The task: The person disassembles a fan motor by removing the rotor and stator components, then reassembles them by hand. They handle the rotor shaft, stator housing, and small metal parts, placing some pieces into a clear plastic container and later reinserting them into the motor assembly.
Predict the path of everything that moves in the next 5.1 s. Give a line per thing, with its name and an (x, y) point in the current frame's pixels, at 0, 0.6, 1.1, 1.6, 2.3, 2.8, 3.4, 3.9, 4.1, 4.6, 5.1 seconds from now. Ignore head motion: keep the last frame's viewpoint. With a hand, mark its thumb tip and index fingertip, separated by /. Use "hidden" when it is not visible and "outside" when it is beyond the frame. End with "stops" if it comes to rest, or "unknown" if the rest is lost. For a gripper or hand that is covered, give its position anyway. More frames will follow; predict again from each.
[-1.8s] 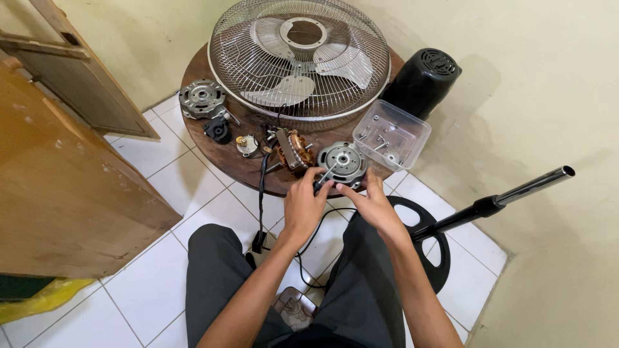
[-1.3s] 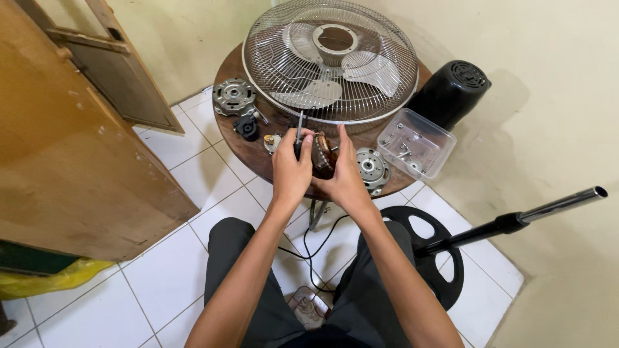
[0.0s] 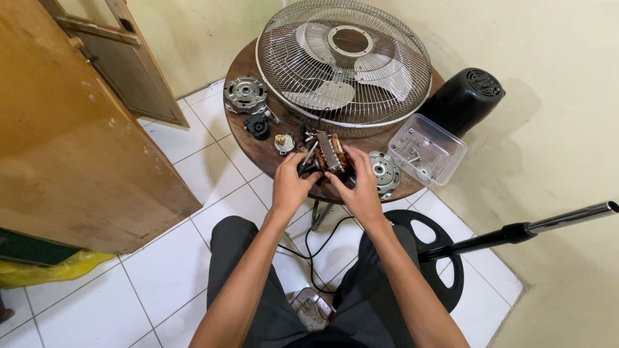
black-handled screwdriver: (306, 160) (308, 164) (291, 169) (291, 167) (306, 164) (307, 163) (307, 165) (313, 165) (308, 162) (311, 159) (306, 159)
left hand: (319, 174)/(310, 154) (313, 177)/(309, 154) (296, 173)/(291, 164) (297, 173)/(294, 162) (315, 171)/(309, 159) (313, 171)/(309, 160) (314, 173)/(310, 160) (322, 174)/(312, 159) (318, 168)/(313, 161) stops
right hand: (328, 174)/(345, 147) (332, 172)/(345, 147) (331, 172)/(343, 149) (327, 178)/(346, 147) (331, 175)/(349, 143) (333, 176)/(347, 147) (331, 179)/(344, 150) (331, 173)/(345, 143) (330, 176)/(343, 143) (325, 181)/(348, 128) (347, 151)/(345, 148)

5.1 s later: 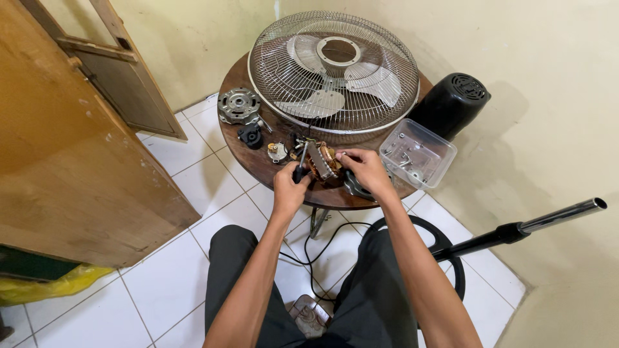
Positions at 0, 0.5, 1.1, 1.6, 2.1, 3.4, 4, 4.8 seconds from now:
black-handled screwdriver: (300, 166) (302, 166) (298, 166) (295, 165) (287, 169) (320, 194) (293, 208) (302, 209)
metal rotor with shaft: (329, 158) (337, 156) (354, 152) (362, 151) (360, 157) (358, 180) (344, 198) (356, 199)
left hand: (309, 176)/(305, 170) (310, 176)/(307, 167) (304, 176)/(303, 169) (300, 174)/(300, 167) (290, 180)/(288, 170) (339, 197)/(339, 191) (329, 211)/(322, 192) (338, 211)/(330, 193)
right hand: (340, 157)/(338, 154) (347, 147)/(343, 152) (369, 144)/(362, 147) (379, 143)/(370, 148) (378, 149)/(370, 153) (392, 171)/(365, 148) (353, 201)/(355, 182) (358, 207)/(366, 182)

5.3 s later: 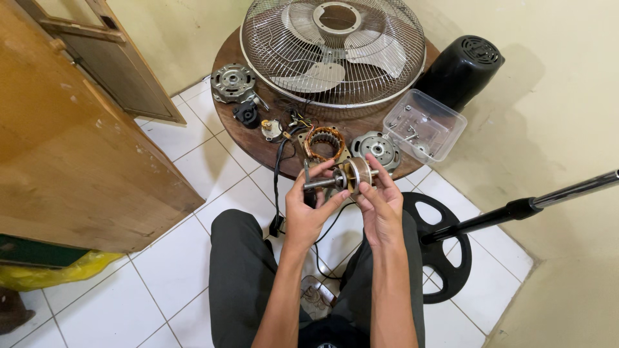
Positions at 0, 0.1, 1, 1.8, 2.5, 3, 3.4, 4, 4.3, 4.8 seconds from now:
black-handled screwdriver: (309, 187) (311, 188) (305, 192) (303, 182) (314, 182) (309, 178) (325, 178) (325, 177) (314, 185) (307, 187)
left hand: (347, 195)/(331, 163) (349, 198)/(337, 169) (338, 183)/(329, 172) (327, 172)/(325, 177) (340, 176)/(338, 172) (341, 172)/(331, 176) (352, 179)/(349, 165) (334, 177)/(342, 167) (344, 182)/(334, 173) (339, 184)/(333, 171)
right hand: (361, 183)/(367, 154) (363, 185)/(369, 156) (363, 181)/(357, 160) (352, 189)/(370, 158) (362, 191)/(370, 153) (342, 204)/(357, 157) (340, 206)/(351, 161) (335, 203)/(356, 156) (331, 202)/(355, 157) (335, 199)/(361, 155)

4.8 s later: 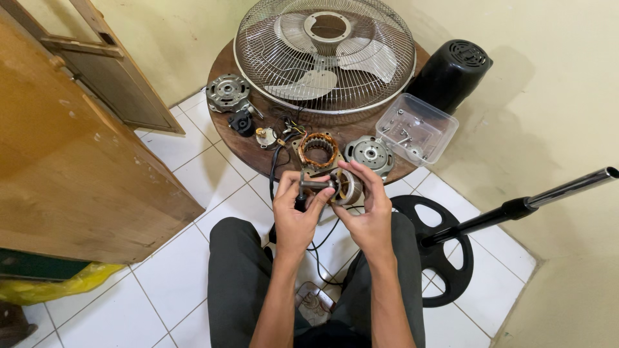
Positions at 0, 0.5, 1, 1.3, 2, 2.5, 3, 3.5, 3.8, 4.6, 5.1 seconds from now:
black-handled screwdriver: (301, 194) (299, 195) (299, 193) (304, 199) (305, 204) (303, 198) (300, 199) (292, 182) (313, 185) (386, 137) (420, 131)
metal rotor with shaft: (346, 186) (349, 188) (350, 186) (350, 187) (356, 192) (355, 192) (350, 188) (353, 183) (355, 192) (433, 172) (462, 163)
left hand: (332, 190)/(326, 178) (332, 196)/(326, 178) (330, 190)/(326, 178) (335, 194)/(330, 177) (341, 202)/(334, 180) (339, 192)/(329, 187) (334, 196)/(326, 181) (321, 183)/(318, 167) (338, 199)/(337, 183) (389, 150)/(397, 123) (423, 138)/(422, 125)
right hand: (329, 205)/(353, 161) (331, 201)/(357, 168) (330, 201)/(356, 175) (331, 203)/(358, 176) (334, 202)/(369, 187) (332, 200)/(369, 193) (329, 200)/(363, 186) (341, 201)/(352, 168) (344, 213)/(351, 174) (413, 176)/(447, 156) (442, 165)/(477, 150)

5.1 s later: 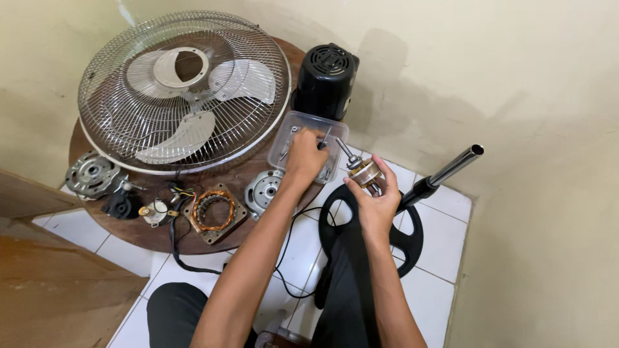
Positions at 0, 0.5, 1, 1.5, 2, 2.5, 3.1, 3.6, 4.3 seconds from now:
black-handled screwdriver: (323, 141) (322, 154) (321, 171) stops
metal rotor with shaft: (365, 173) (359, 176) (327, 201) (293, 225) (281, 240) (263, 247) (256, 260) (268, 240) (256, 248)
left hand: (327, 149)/(323, 135) (324, 129)/(326, 126) (304, 195)/(307, 174) (278, 219)/(287, 206) (264, 245)/(272, 222) (247, 241)/(245, 232) (242, 265)/(245, 241) (277, 272)/(258, 231) (274, 277)/(240, 234)
right hand: (347, 181)/(374, 155) (342, 186)/(368, 158) (316, 222)/(334, 181) (286, 247)/(298, 199) (275, 266)/(282, 212) (252, 275)/(266, 223) (250, 289)/(260, 228) (286, 232)/(270, 216) (298, 226)/(281, 223)

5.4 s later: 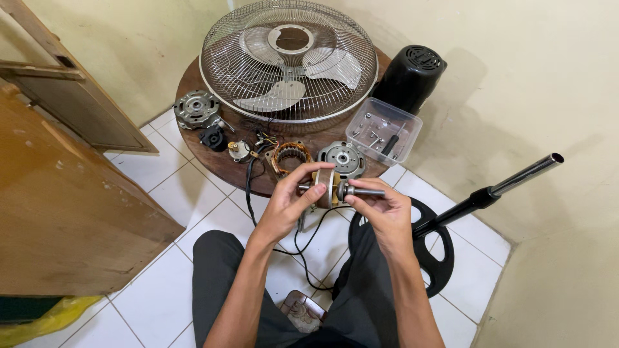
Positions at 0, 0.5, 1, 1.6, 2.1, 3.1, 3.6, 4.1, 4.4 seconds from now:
metal rotor with shaft: (326, 189) (328, 190) (314, 186) (315, 198) (313, 196) (307, 183) (277, 156) (230, 159) (239, 159)
left hand: (324, 189)/(333, 169) (332, 201)/(334, 168) (314, 179)/(321, 167) (317, 203)/(321, 178) (316, 199)/(317, 177) (301, 176)/(309, 165) (269, 154)/(268, 135) (230, 168)/(220, 138) (232, 144)/(244, 141)
right hand: (350, 200)/(353, 181) (353, 198)/(349, 188) (337, 201)/(340, 184) (339, 208)/(330, 210) (335, 209)/(326, 199) (331, 191)/(327, 183) (301, 156)/(294, 153) (257, 161)/(252, 154) (265, 169)/(261, 152)

